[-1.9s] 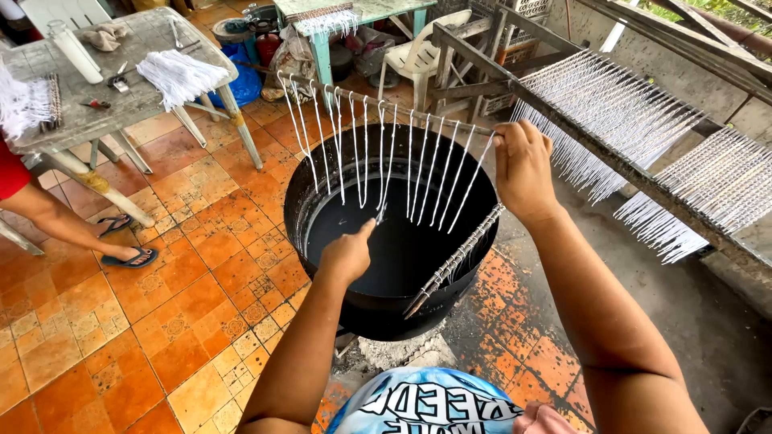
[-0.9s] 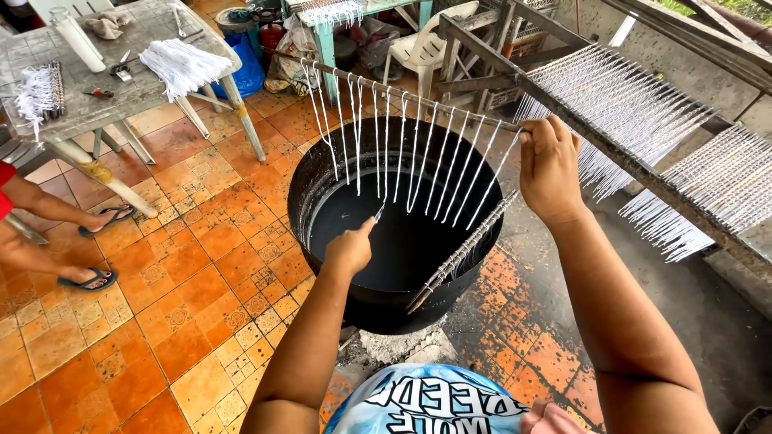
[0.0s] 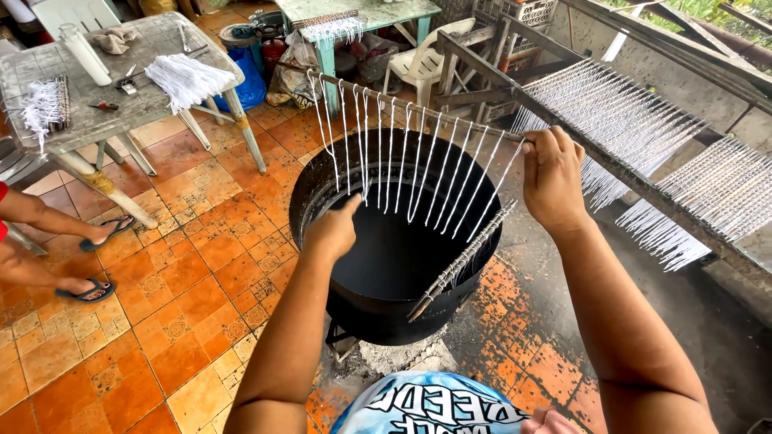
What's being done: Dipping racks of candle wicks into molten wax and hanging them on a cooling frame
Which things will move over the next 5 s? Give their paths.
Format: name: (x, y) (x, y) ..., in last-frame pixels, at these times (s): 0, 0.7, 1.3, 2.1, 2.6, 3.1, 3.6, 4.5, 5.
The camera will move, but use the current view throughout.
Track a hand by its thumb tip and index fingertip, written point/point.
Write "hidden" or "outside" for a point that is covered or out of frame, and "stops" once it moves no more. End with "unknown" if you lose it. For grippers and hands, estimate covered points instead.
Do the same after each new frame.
wooden rod with hanging white wicks: (407, 104) (406, 107) (409, 97) (425, 131) (433, 145) (469, 161) (576, 204) outside outside
small knife with dark handle: (363, 194) (323, 133) (341, 218) (327, 76) (340, 78) (410, 103) (502, 117) outside outside
left hand: (342, 226)/(360, 200) (309, 177)/(312, 144) (324, 244)/(338, 224) (300, 127)/(338, 87) (310, 129)/(347, 98) (365, 148)/(413, 120) (442, 166)/(498, 137) (685, 323)/outside outside
right hand: (525, 144)/(526, 145) (528, 149)/(529, 147) (533, 151)/(533, 148) (551, 179)/(548, 175) (561, 201)/(558, 197) (603, 241)/(599, 236) (743, 322)/(725, 314) outside outside

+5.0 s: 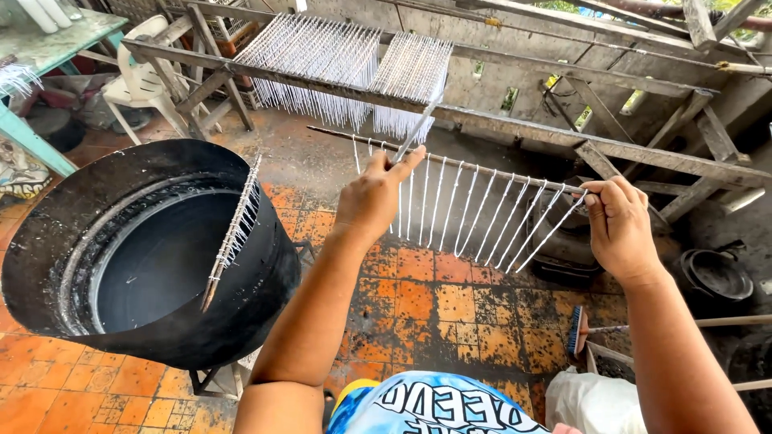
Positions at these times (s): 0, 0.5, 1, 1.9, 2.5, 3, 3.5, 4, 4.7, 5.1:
wooden rod with hanging white wicks: (452, 163) (463, 145) (466, 72) (505, 20) (544, 10) (535, 9) outside outside (488, 52) (465, 63)
small knife with dark handle: (414, 133) (403, 102) (468, 127) (430, 89) (468, 93) (426, 3) outside outside (428, 56) (422, 81)
left hand: (390, 181)/(421, 151) (395, 139)/(413, 114) (438, 167)/(457, 133) (423, 113)/(424, 90) (455, 118)/(463, 99) (442, 26)/(440, 20) outside outside (444, 74)/(442, 72) (442, 93)/(439, 92)
right hand: (593, 196)/(583, 194) (591, 178)/(582, 178) (576, 95)/(573, 100) (606, 27)/(598, 31) (644, 10)/(639, 11) (632, 5)/(626, 7) (601, 3)/(595, 7) (605, 4)/outside (531, 35)/(536, 33) (488, 45)/(489, 41)

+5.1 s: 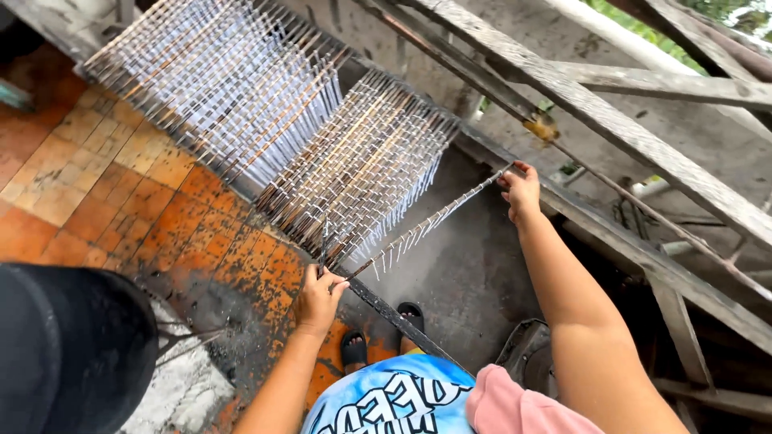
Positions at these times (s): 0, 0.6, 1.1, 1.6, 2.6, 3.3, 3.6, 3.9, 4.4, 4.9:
wooden rod with hanging white wicks: (427, 222) (401, 201) (401, 199) (407, 202) (360, 244) hidden hidden hidden hidden hidden
small knife with dark handle: (323, 251) (310, 249) (305, 248) (288, 251) outside outside outside outside outside outside
left hand: (347, 286)/(342, 283) (340, 277)/(334, 276) (337, 272)/(326, 272) (331, 272)/(315, 270) outside outside outside outside outside outside
right hand: (505, 172)/(514, 162) (460, 144)/(468, 127) (460, 144)/(467, 123) (465, 150)/(479, 127) (320, 284)/(324, 251) outside outside outside outside outside

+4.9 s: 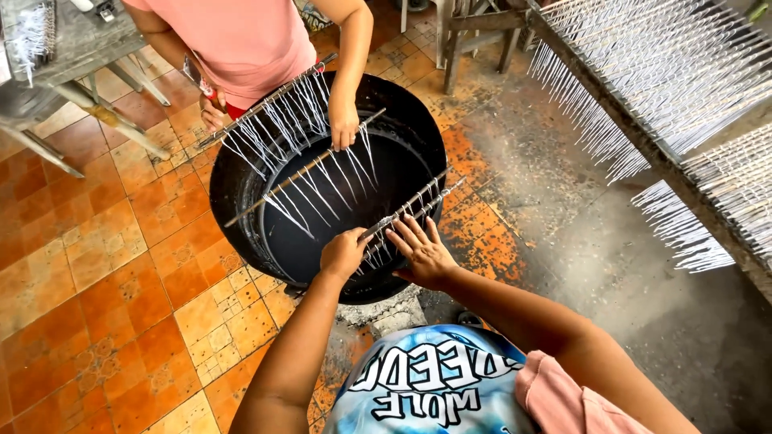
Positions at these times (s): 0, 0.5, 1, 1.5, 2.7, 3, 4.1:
small knife with dark handle: (376, 228) (380, 222) (375, 222) (375, 223) (346, 184) (336, 169) (228, 39)
wooden rod with hanging white wicks: (388, 223) (387, 218) (377, 223) (376, 226) (348, 185) (334, 173) (202, 71)
left hand: (369, 237)/(370, 232) (367, 233)/(370, 225) (364, 232)/(366, 226) (364, 233)/(368, 227) (335, 200)/(338, 189) (324, 186)/(326, 176) (217, 72)/(204, 66)
right hand: (395, 276)/(387, 230) (394, 268)/(388, 228) (397, 202)/(396, 199) (395, 206)/(401, 206) (402, 245)/(400, 221) stops

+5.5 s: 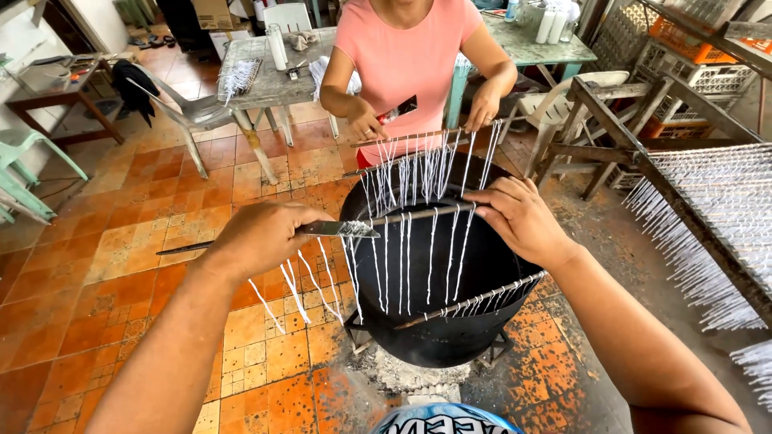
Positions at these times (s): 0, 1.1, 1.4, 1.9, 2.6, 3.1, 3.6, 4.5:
small knife with dark handle: (335, 228) (205, 350) (230, 377) outside outside outside outside outside
wooden rod with hanging white wicks: (344, 225) (375, 380) (376, 379) (283, 344) (229, 332) (224, 324) (232, 337) (233, 359)
left hand: (313, 228)/(336, 218) (227, 374)/(244, 346) (272, 395)/(276, 384) outside outside outside outside/(308, 423) (297, 432)/(291, 401)
right hand: (479, 210)/(466, 195) (572, 432)/(568, 407) outside outside outside outside outside outside

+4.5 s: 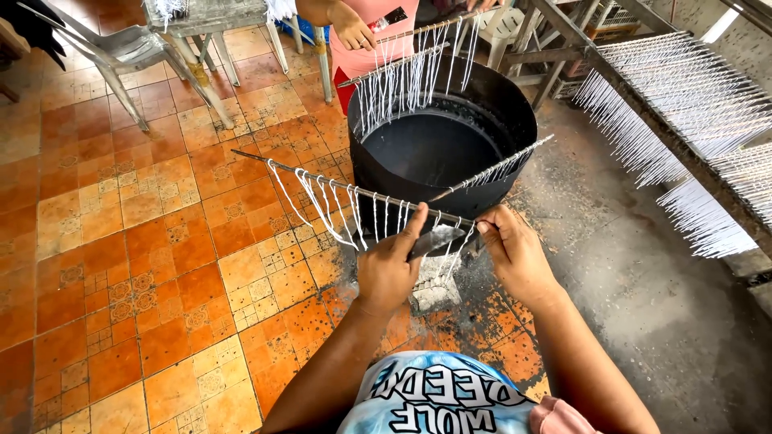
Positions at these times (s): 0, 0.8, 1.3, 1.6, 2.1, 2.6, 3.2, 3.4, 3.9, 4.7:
small knife with dark handle: (434, 240) (402, 223) (388, 220) (374, 220) (353, 217) (361, 219) (284, 208) (297, 204) (299, 200) (288, 194)
wooden rod with hanging white wicks: (359, 190) (364, 188) (362, 191) (359, 189) (369, 192) (371, 196) (388, 193) (392, 195) stops
left hand: (418, 242)/(421, 208) (393, 227)/(399, 194) (380, 228)/(383, 195) (370, 227)/(373, 198) (360, 228)/(360, 201) (365, 225)/(368, 201) (308, 214)/(304, 188) (316, 213)/(317, 187) (317, 209)/(319, 182) (315, 195)/(315, 191)
right hand: (483, 221)/(479, 225) (492, 220)/(489, 225) (490, 223)/(488, 223) (492, 221)/(487, 222) (509, 223)/(501, 227) (512, 227)/(503, 229) (531, 227)/(527, 232) stops

